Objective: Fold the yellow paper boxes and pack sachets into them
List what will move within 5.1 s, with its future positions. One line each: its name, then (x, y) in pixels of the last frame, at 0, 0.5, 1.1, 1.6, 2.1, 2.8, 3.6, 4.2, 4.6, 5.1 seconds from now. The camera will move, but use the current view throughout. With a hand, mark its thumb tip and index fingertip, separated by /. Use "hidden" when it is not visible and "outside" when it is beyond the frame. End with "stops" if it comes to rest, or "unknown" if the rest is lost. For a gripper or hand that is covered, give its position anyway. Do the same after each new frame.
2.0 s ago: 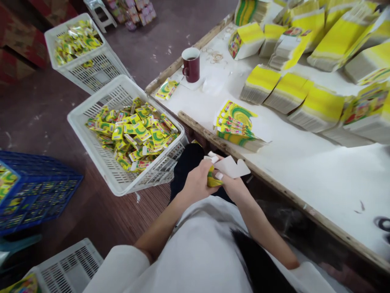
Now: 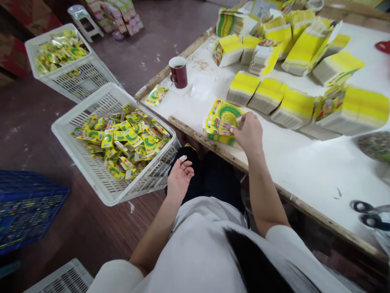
yellow paper box: (227, 115) (189, 166) (189, 171) (192, 169) (190, 169) (197, 165) (211, 177) (203, 169) (205, 172) (137, 162)
left hand: (180, 159)/(185, 158) (180, 163)/(194, 154) (185, 172)/(196, 161) (189, 171)/(196, 158) (184, 170)/(196, 159) (191, 162)/(191, 161) (212, 185)/(207, 165) (201, 179)/(200, 162) (207, 183)/(202, 165) (156, 157)/(165, 155)
right hand: (232, 125)/(240, 120) (200, 176)/(205, 173) (196, 182)/(202, 178) (202, 175)/(209, 175) (197, 179)/(205, 175) (203, 171)/(204, 168) (205, 169)/(207, 155) (208, 174)/(203, 156) (210, 180)/(205, 172) (233, 128)/(237, 123)

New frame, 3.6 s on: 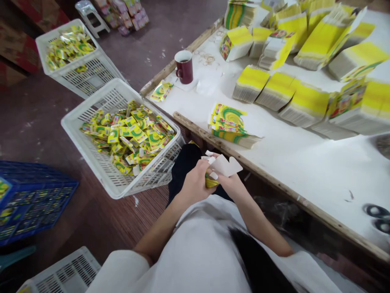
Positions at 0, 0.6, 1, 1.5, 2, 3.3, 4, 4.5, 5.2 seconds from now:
yellow paper box: (215, 174) (207, 166) (209, 169) (142, 157) stops
yellow paper box: hidden hidden (229, 114) (229, 114) (229, 115) (185, 162) (196, 169) (211, 172) (206, 165)
left hand: (216, 182)/(211, 162) (205, 176)/(204, 159) (211, 180)/(206, 161) (160, 153)/(169, 151) (191, 158)/(187, 153) (180, 159)/(192, 160) (190, 169)/(186, 147) (215, 182)/(209, 159) (206, 176)/(203, 158)
right hand: (209, 166)/(211, 152) (212, 171)/(207, 152) (214, 177)/(209, 169) (239, 125)/(243, 120) (238, 124)/(245, 119) (195, 180)/(198, 173) (213, 166)/(204, 168) (211, 166)/(207, 152) (214, 167)/(204, 157)

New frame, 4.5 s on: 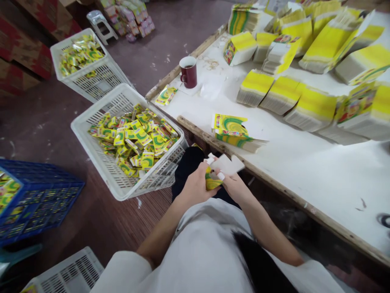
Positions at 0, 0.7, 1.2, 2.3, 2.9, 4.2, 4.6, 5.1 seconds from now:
yellow paper box: (215, 176) (209, 169) (209, 168) hidden hidden hidden hidden hidden
yellow paper box: hidden hidden (229, 124) (233, 122) (192, 161) (208, 169) stops
left hand: (219, 187)/(213, 163) (210, 180)/(207, 161) (212, 178)/(202, 158) (196, 161)/(194, 157) (187, 157)/(198, 150) (185, 168)/(190, 150) (218, 182)/(208, 159) (214, 183)/(209, 160)
right hand: (215, 170)/(211, 156) (218, 171)/(208, 160) (213, 176)/(215, 155) (238, 136)/(245, 127) (213, 170)/(214, 169) (225, 168)/(217, 171) (219, 168)/(222, 149) (211, 175)/(207, 156)

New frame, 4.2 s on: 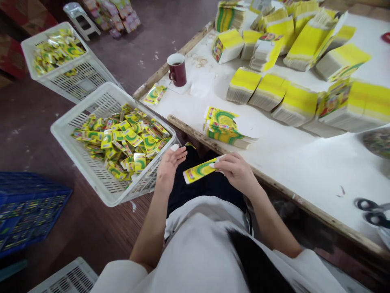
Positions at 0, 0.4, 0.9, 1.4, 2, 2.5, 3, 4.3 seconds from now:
yellow paper box: hidden hidden hidden (222, 119) (223, 121) (226, 116) (182, 166) (272, 112)
left hand: (177, 169)/(182, 150) (211, 181)/(201, 159) (208, 183)/(202, 159) (202, 181)/(197, 163) (161, 161)/(170, 156) (192, 163)/(191, 157) (172, 164)/(188, 154) (217, 108)/(197, 98)
right hand: (218, 167)/(210, 170) (211, 167)/(214, 148) (204, 175)/(199, 155) (210, 174)/(201, 170) (230, 134)/(233, 129) (231, 130)/(239, 123) (186, 187)/(195, 171) (264, 136)/(276, 128)

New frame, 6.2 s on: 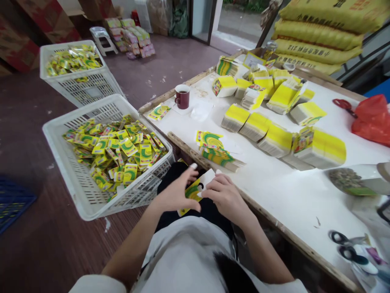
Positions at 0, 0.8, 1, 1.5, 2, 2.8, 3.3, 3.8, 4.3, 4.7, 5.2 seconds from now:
yellow paper box: (195, 192) (195, 185) (201, 182) (201, 186) (203, 184) (181, 170) hidden hidden hidden hidden hidden
left hand: (199, 203)/(197, 169) (201, 196)/(198, 178) (198, 193)/(195, 175) (199, 200)/(200, 180) (202, 194)/(201, 177) (188, 181)/(181, 171) (154, 163)/(144, 163) (168, 167)/(164, 164) (176, 174)/(173, 170) (180, 174)/(178, 169) (186, 176)/(182, 171)
right hand: (211, 191)/(202, 195) (201, 193)/(193, 176) (209, 186)/(202, 174) (211, 194)/(202, 185) (207, 191)/(204, 186) (218, 174)/(221, 158) (221, 152)/(223, 147) (221, 152)/(223, 148) (225, 152)/(228, 144) (218, 150)/(220, 143) (217, 151)/(216, 144)

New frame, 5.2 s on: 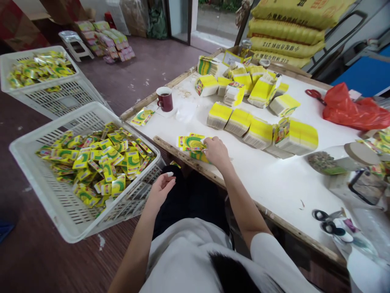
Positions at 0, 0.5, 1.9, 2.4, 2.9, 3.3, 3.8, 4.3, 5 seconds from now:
yellow paper box: (194, 143) (193, 144) (175, 177) (176, 180) (175, 183) (174, 183) (179, 179) (179, 180) (184, 184)
left hand: (176, 180)/(172, 174) (180, 185)/(178, 177) (166, 177)/(180, 165) (167, 180)/(184, 173) (162, 181)/(179, 170) (159, 180)/(176, 176) unknown
right hand: (205, 150)/(203, 144) (208, 148)/(208, 145) (183, 186)/(193, 178) (187, 190)/(193, 182) (183, 196)/(190, 184) (182, 199)/(185, 186) (183, 199)/(191, 179) (180, 200)/(186, 183) (193, 192)/(179, 189)

